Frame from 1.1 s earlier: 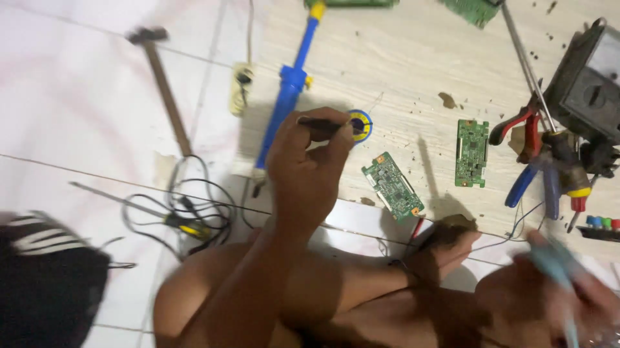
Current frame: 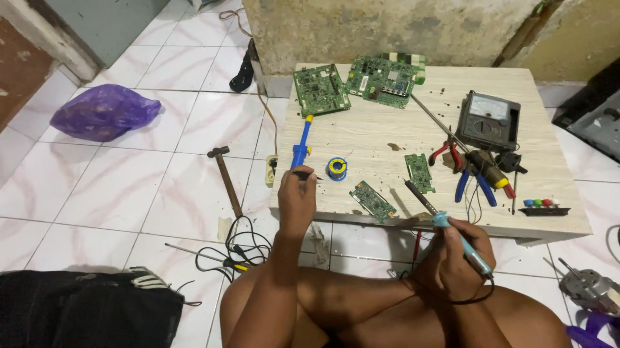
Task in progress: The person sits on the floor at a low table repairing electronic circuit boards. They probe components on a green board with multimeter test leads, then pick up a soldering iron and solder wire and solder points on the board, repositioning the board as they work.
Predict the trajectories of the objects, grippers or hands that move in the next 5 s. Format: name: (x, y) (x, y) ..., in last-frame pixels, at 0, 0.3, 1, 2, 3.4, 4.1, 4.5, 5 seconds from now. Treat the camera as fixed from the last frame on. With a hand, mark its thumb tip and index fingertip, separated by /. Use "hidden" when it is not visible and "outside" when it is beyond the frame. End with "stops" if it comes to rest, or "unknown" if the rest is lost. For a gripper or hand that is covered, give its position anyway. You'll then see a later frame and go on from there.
light blue soldering iron: (444, 222) (440, 226) (444, 217) (429, 215) (436, 228) (419, 227) (420, 230) (414, 225)
black tweezers: (305, 175) (298, 172) (375, 203) (356, 193) (326, 182) (346, 196) stops
left hand: (313, 179)/(312, 173) (307, 179)/(314, 174) (363, 211)/(388, 185) (351, 200)/(352, 162) (332, 183)/(325, 179) (347, 209)/(346, 187) stops
right hand: (451, 231)/(454, 223) (450, 233)/(449, 228) (465, 221)/(456, 221) (439, 232)/(438, 214) (442, 243)/(450, 232) (427, 231)/(431, 224) (430, 234)/(432, 230) (422, 230)/(425, 224)

